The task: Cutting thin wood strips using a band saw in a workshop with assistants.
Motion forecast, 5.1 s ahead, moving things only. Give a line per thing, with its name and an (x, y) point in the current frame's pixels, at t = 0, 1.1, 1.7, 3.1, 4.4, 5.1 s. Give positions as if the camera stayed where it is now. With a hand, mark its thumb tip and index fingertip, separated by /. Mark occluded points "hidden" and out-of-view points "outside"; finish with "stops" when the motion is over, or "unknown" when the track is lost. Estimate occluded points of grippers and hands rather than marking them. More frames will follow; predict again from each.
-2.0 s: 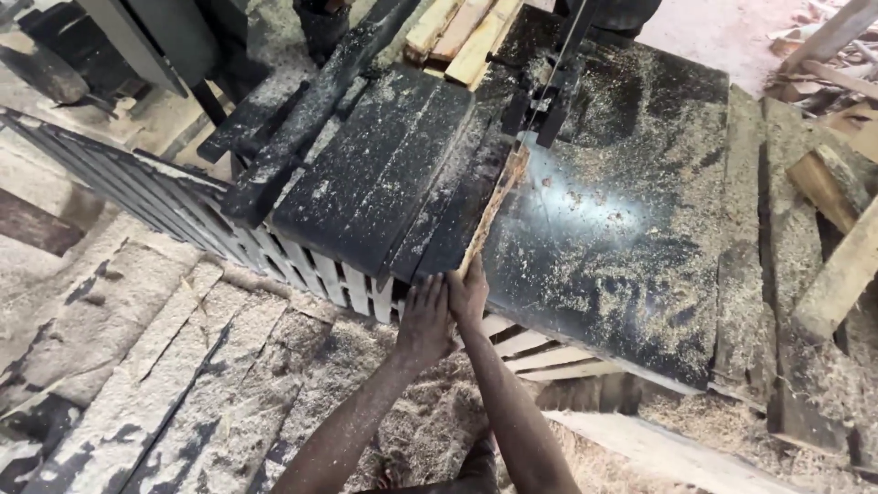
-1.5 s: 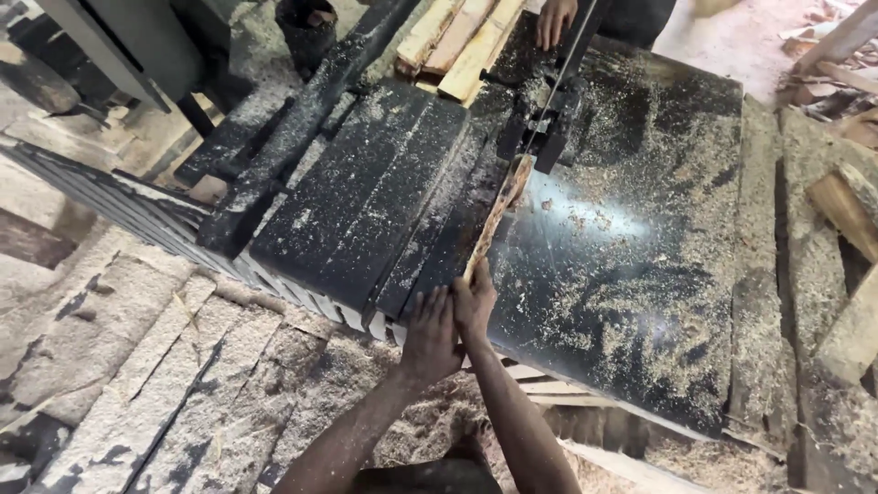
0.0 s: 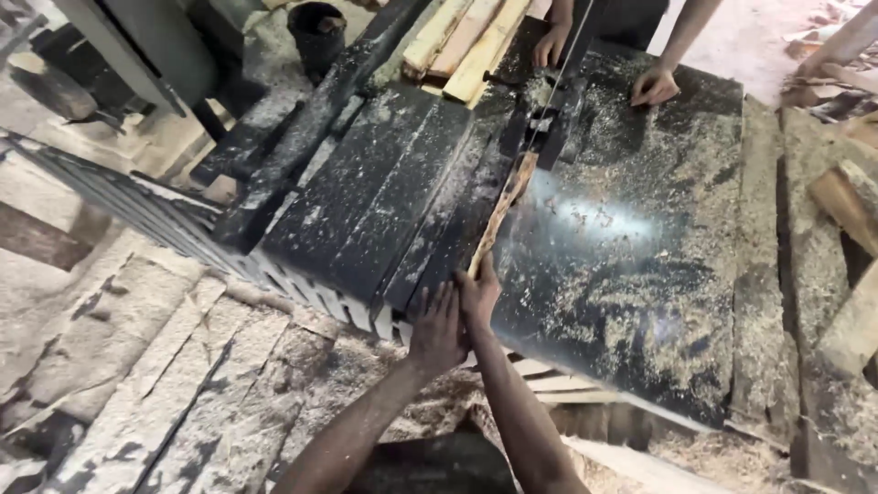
thin pale wood strip: (502, 217) (436, 369) (447, 381) (489, 250) (572, 140) (572, 140)
flat tan wood slat: hidden hidden hidden hidden (659, 332) (462, 311)
left hand: (471, 331)/(456, 286) (401, 475)/(397, 438) outside/(419, 424) (455, 339)/(458, 317) (575, 429)/(569, 416) (423, 436)/(414, 388)
right hand: (458, 272)/(479, 249) (462, 370)/(489, 340) (432, 367)/(474, 353) (491, 304)/(479, 302) (584, 431)/(580, 414) (418, 362)/(455, 333)

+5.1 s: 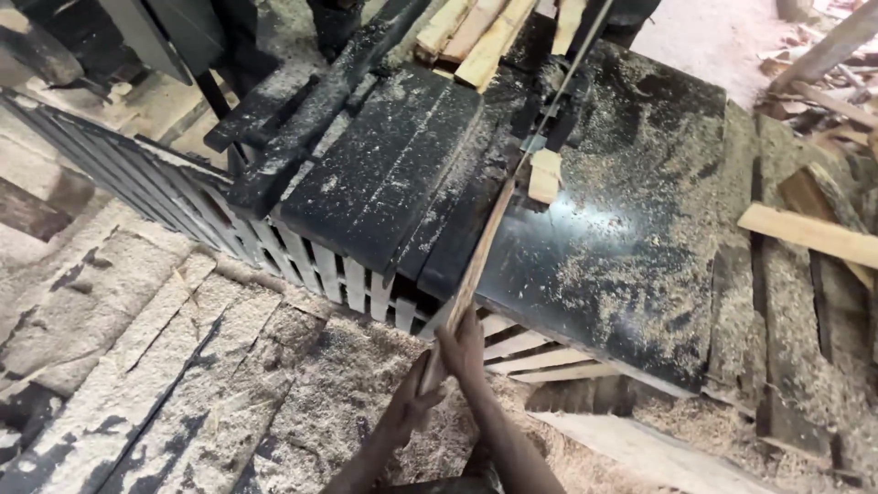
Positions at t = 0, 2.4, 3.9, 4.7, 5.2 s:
flat tan wood slat: (473, 281) (572, 80) hidden hidden hidden
long tapered light plank: (812, 235) outside (497, 337) (472, 251) (491, 242)
left hand: (447, 385)/(432, 347) (499, 377)/(494, 352) unknown
right hand: (439, 321)/(470, 298) (870, 285)/outside (443, 372)/(501, 332) (453, 249)/(494, 228) (455, 340)/(482, 319)

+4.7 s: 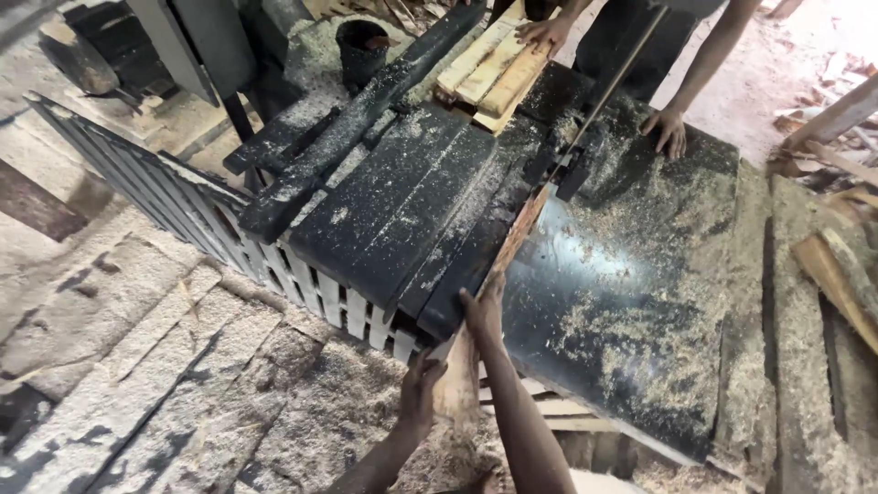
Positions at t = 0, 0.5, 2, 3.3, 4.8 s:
long tapered light plank: (483, 302) (503, 296) (646, 141) (646, 141) hidden
narrow grey bark slab: hidden hidden outside (496, 281) (624, 147)
left hand: (444, 367)/(443, 354) (445, 386)/(449, 368) unknown
right hand: (463, 292)/(505, 273) (458, 388)/(487, 367) (820, 373)/(839, 371) (448, 315)/(494, 295) outside

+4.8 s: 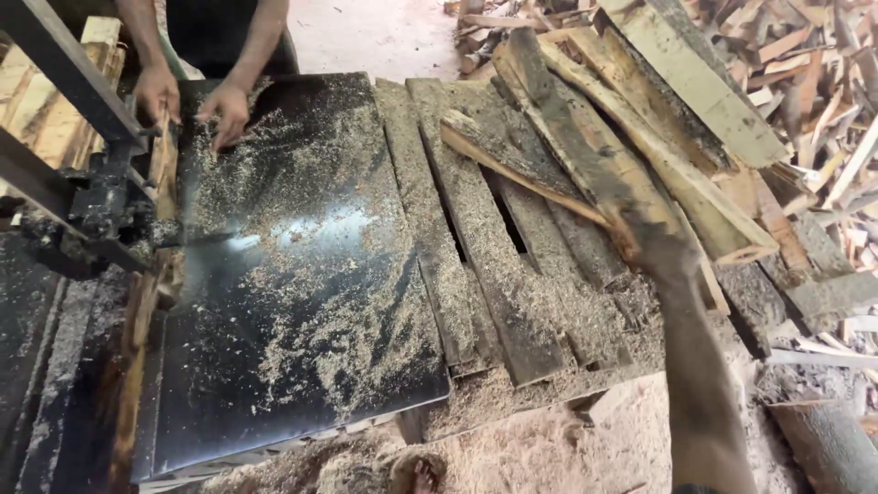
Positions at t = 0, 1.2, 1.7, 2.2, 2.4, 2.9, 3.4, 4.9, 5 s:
long dark bark slab: (604, 158) outside outside (144, 475) (135, 475) outside (89, 429) hidden hidden
right hand: (636, 258)/(659, 227) outside outside (97, 451)/(139, 404) (92, 407)/(134, 367) outside outside/(155, 426) (612, 257)/(628, 216) (609, 256)/(620, 224)

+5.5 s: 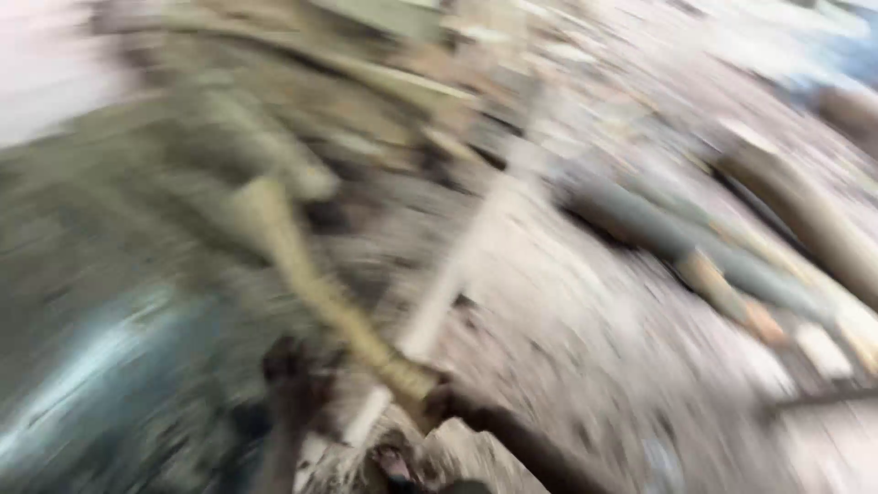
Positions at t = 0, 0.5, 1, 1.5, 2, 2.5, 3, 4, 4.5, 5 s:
curved orange-edged wood slab: (329, 302) (264, 487) outside outside outside outside outside outside stops
short yellow wood strip: hidden hidden hidden hidden hidden hidden hidden hidden (238, 167) (262, 305)
left hand: (327, 364)/(295, 332) outside outside outside outside outside outside outside outside outside
right hand: (429, 395)/(423, 386) outside outside outside outside outside outside (310, 260)/(338, 200) (277, 242)/(292, 189) (243, 421)/(260, 389)

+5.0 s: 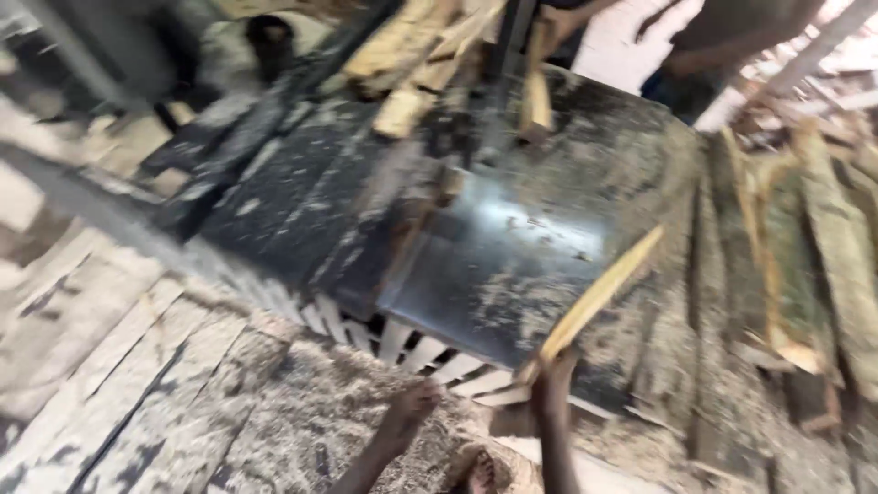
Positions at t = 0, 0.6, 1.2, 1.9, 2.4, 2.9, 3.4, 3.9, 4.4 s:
short yellow wood strip: (593, 302) (397, 330) (439, 231) (440, 224) (427, 217) (488, 121) hidden hidden hidden
wood slab with green bark: (789, 261) (789, 261) (789, 261) (789, 261) (789, 261) (776, 256) (532, 327) (399, 360) (415, 296)
left hand: (436, 402)/(437, 393) (348, 449)/(351, 410) (392, 318)/(377, 278) (397, 305)/(386, 264) (418, 279)/(394, 228) (403, 400)/(389, 363) (434, 430)/(453, 427) (320, 485)/(335, 453) (334, 403)/(342, 394)
right hand: (537, 348)/(553, 345) (341, 371)/(393, 334) (392, 266)/(429, 243) (394, 269)/(399, 269) (457, 254)/(472, 239) (732, 316)/(762, 319) (449, 444)/(483, 419) (326, 399)/(397, 358) (360, 303)/(412, 282)

